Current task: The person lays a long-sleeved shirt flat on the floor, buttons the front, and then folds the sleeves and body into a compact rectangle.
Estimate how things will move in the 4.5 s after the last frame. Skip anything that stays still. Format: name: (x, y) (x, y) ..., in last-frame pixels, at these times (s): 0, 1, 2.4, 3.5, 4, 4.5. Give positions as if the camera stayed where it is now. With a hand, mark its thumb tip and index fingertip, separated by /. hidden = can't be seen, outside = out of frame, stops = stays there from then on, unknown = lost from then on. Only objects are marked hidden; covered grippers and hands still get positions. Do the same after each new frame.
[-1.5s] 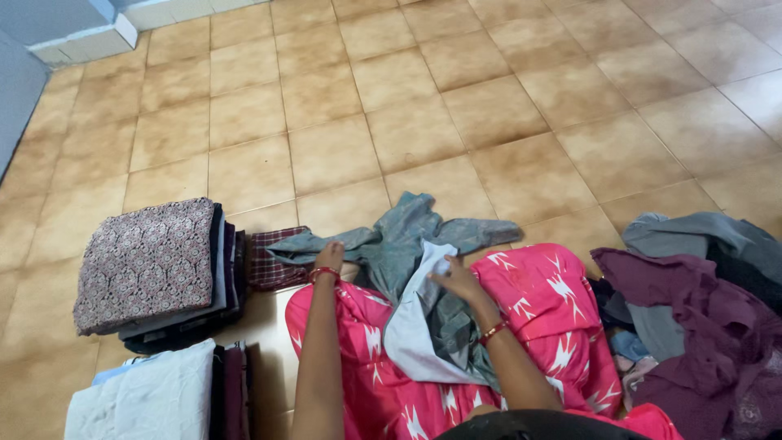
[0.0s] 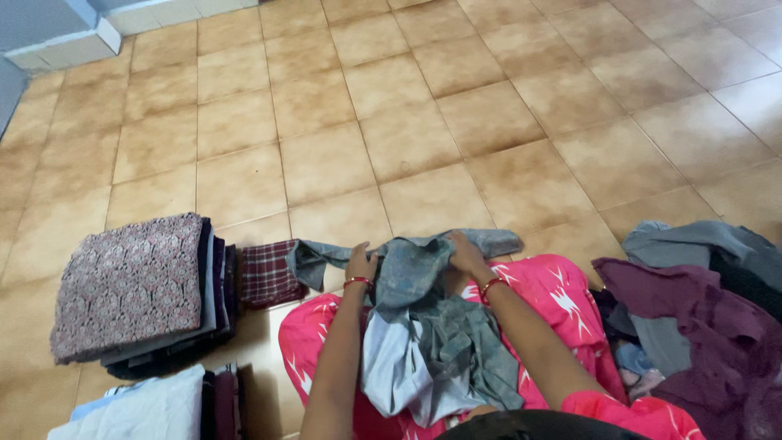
grey-green patterned long-sleeved shirt: (422, 306) (449, 274) (435, 283) (436, 292) (432, 296) (431, 298)
left hand: (378, 250)/(367, 237) (267, 252)/(267, 248) (383, 271)/(383, 267) (375, 249)/(375, 244) (368, 262)/(368, 246) (367, 255)/(364, 243)
right hand: (445, 250)/(445, 232) (635, 188)/(644, 183) (479, 218)/(481, 235) (476, 240)/(466, 223) (474, 243)/(469, 236) (476, 237)/(478, 230)

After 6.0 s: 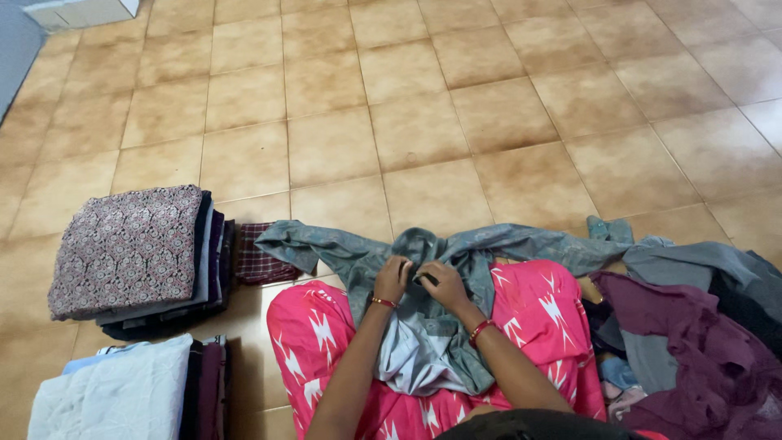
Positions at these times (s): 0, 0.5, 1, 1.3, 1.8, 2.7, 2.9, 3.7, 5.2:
grey-green patterned long-sleeved shirt: (422, 299) (420, 302) (418, 303) (418, 304) (421, 303) (423, 306) (422, 304) (425, 308) (423, 280)
left hand: (410, 263)/(406, 261) (410, 265)/(407, 266) (414, 268)/(411, 271) (416, 273)/(414, 273) (413, 271)/(408, 266) (416, 274)/(412, 272) (415, 274)/(410, 271) (425, 284)/(419, 275) (332, 235)/(331, 236)
right hand: (422, 278)/(421, 271) (420, 280)/(421, 275) (418, 278)/(419, 272) (421, 277)/(421, 268) (420, 273)/(419, 268) (423, 273)/(422, 269) (423, 273)/(421, 271) (424, 273)/(424, 259) (515, 216)/(515, 216)

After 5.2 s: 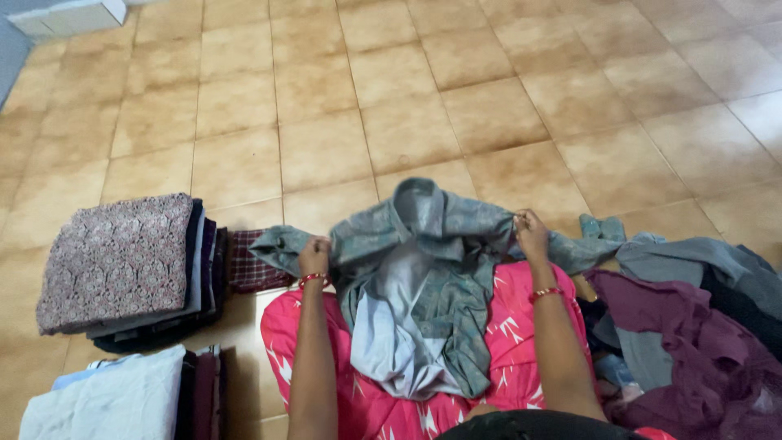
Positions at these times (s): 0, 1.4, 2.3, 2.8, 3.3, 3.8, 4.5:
grey-green patterned long-sleeved shirt: (422, 281) (413, 202) (419, 201) (423, 203) (428, 207) (427, 244) (428, 246)
left hand: (328, 238)/(327, 238) (379, 256)/(352, 237) (376, 247)/(366, 246) (381, 248)/(368, 241) (332, 244)/(328, 243) (319, 344)/(318, 330) (338, 353)/(326, 328)
right hand: (513, 214)/(512, 213) (457, 248)/(456, 230) (416, 285)/(407, 278) (473, 245)/(486, 226) (562, 228)/(571, 227) (569, 293)/(588, 277) (352, 281)/(343, 264)

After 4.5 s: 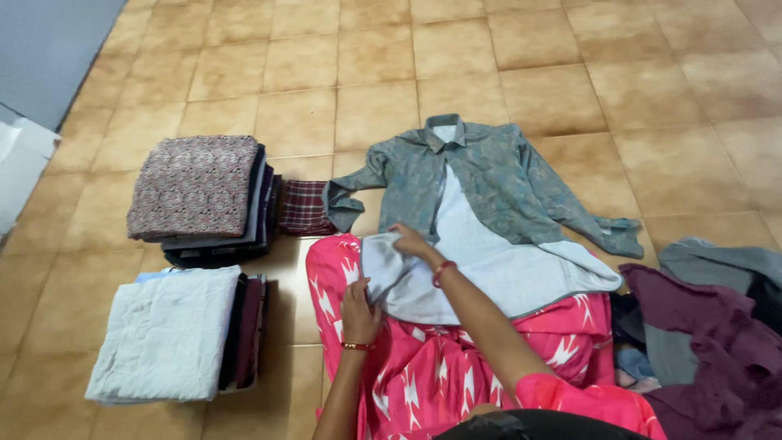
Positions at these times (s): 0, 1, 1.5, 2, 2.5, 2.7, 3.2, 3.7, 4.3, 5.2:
grey-green patterned long-sleeved shirt: (470, 218) (463, 221) (463, 222) (471, 222) (467, 219) (474, 219) (468, 215) (456, 216) stops
left hand: (374, 304)/(366, 279) (370, 300)/(373, 288) (372, 305)/(377, 299) (450, 273)/(453, 262) (562, 233)/(551, 215) (548, 228)/(545, 209) (466, 281)/(461, 270) (474, 311)/(470, 306) (468, 298)/(463, 288) (463, 275)/(460, 273)
right hand: (391, 244)/(384, 227) (461, 309)/(449, 279) (487, 309)/(484, 306) (594, 264)/(613, 254) (573, 281)/(609, 266) (583, 277)/(606, 266) (571, 279)/(579, 268) (564, 294)/(565, 277) (495, 305)/(496, 298) (477, 288)/(480, 287)

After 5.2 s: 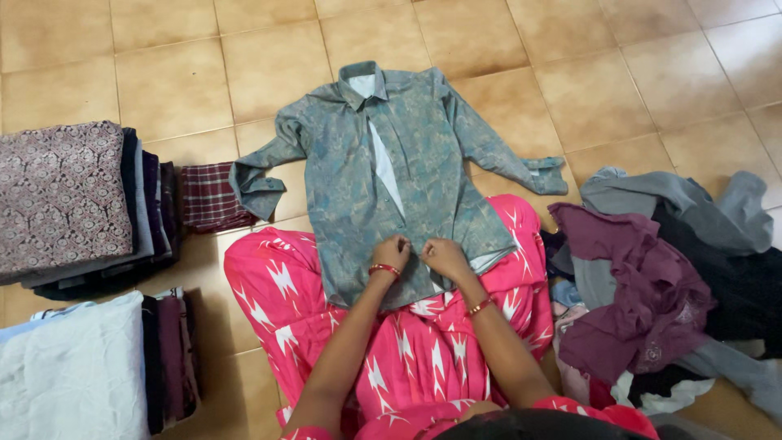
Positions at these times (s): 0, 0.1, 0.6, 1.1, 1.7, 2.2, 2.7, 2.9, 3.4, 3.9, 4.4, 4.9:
right hand: (424, 253)/(427, 251) (427, 250)/(428, 248) (423, 246)/(423, 242) (427, 238)/(430, 234) (416, 248)/(416, 244) (415, 249)/(414, 246) (415, 249)/(419, 245) (415, 248)/(415, 248) (413, 249)/(414, 245) (414, 254)/(407, 248) (410, 262)/(405, 248) (424, 243)/(420, 237)

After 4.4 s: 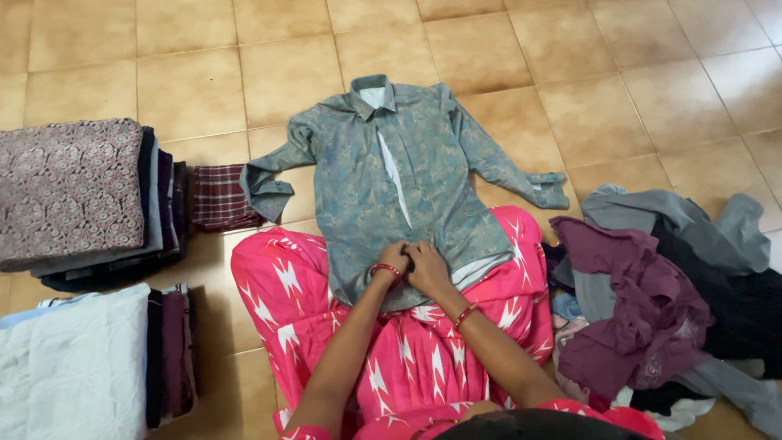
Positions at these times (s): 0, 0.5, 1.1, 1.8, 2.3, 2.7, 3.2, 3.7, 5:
left hand: (412, 250)/(412, 242) (418, 255)/(411, 253) (415, 247)/(416, 246) (415, 247)/(417, 246) (414, 247)/(414, 247) (417, 250)/(411, 248) (411, 250)/(407, 241) (414, 249)/(410, 237) (365, 255)/(359, 242)
right hand: (413, 267)/(408, 252) (426, 248)/(423, 243) (419, 254)/(421, 243) (421, 251)/(423, 242) (420, 252)/(418, 245) (419, 258)/(417, 248) (415, 259)/(411, 249) (420, 256)/(417, 250) (472, 237)/(475, 225)

